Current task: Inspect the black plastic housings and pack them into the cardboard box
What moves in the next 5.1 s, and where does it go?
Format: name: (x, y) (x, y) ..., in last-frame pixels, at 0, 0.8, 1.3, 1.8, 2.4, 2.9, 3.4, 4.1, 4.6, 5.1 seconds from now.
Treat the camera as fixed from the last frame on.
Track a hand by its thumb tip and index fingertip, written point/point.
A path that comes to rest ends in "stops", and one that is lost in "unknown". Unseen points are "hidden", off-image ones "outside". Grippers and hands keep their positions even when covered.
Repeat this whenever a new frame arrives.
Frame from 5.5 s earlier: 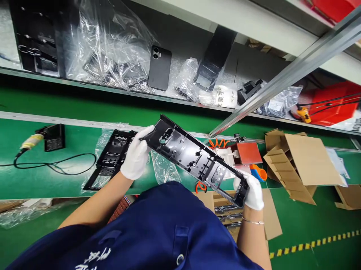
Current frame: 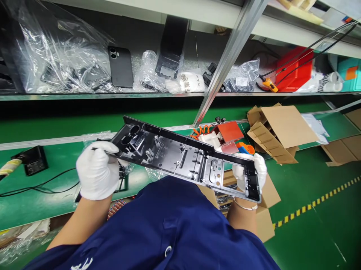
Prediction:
long black plastic housing: (185, 158) (185, 164) (180, 161) (175, 158) (86, 160) (86, 159) (86, 157) (108, 141) (107, 144) (114, 149)
left hand: (100, 150)/(112, 150) (110, 144)/(115, 148) unknown
right hand: (258, 156)/(242, 173) (265, 160)/(240, 161) unknown

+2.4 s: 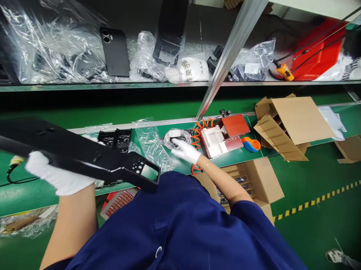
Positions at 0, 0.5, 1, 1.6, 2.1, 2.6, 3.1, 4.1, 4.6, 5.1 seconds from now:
long black plastic housing: (79, 155) (78, 154) (77, 153) (98, 137) (97, 140) (106, 145) (99, 144) (117, 148) (127, 147) (137, 144)
small black plastic insert: hidden hidden hidden hidden hidden hidden hidden (94, 104) (100, 103) (117, 102)

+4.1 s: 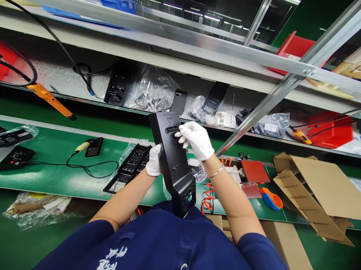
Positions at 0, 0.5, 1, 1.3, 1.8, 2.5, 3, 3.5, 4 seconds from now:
long black plastic housing: (174, 159) (177, 161) (178, 161) (180, 162) (184, 162) (249, 226) (243, 231) (241, 230) (242, 225)
left hand: (159, 144)/(174, 139) (162, 142)/(181, 138) (164, 139)/(181, 137) (167, 140)/(179, 139) (170, 140)/(184, 138) (215, 192)/(213, 192) (206, 192)/(200, 191) (207, 196)/(200, 195) (208, 198)/(202, 197)
right hand: (176, 124)/(182, 131) (173, 128)/(180, 132) (176, 126)/(182, 122) (173, 125)/(175, 127) (188, 128)/(184, 126) (262, 245)/(255, 234) (258, 247)/(251, 237) (257, 246)/(249, 238) (257, 240)/(248, 230)

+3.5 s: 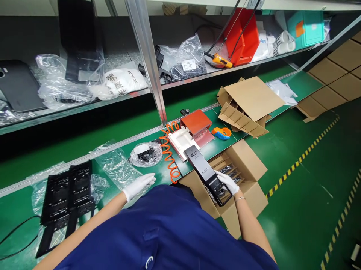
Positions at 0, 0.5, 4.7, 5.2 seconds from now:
long black plastic housing: (205, 173) (204, 169) (192, 151) (192, 151)

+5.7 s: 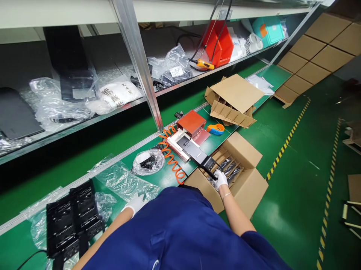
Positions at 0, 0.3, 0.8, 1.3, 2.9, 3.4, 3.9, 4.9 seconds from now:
long black plastic housing: (200, 157) (207, 161) (182, 149) (66, 137) (82, 144) (100, 159) (135, 157) (160, 158)
left hand: (153, 199)/(146, 201) (147, 189)/(147, 190) (164, 178)/(165, 166) (85, 180)/(81, 166) (42, 160)/(82, 152) (44, 168)/(92, 158) (108, 173)/(102, 179) unknown
right hand: (216, 166)/(216, 169) (227, 176)/(228, 175) (206, 116)/(206, 106) (106, 184)/(114, 156) (104, 203)/(100, 172) (129, 190)/(133, 187) (160, 151)/(158, 136) (186, 142)/(193, 133)

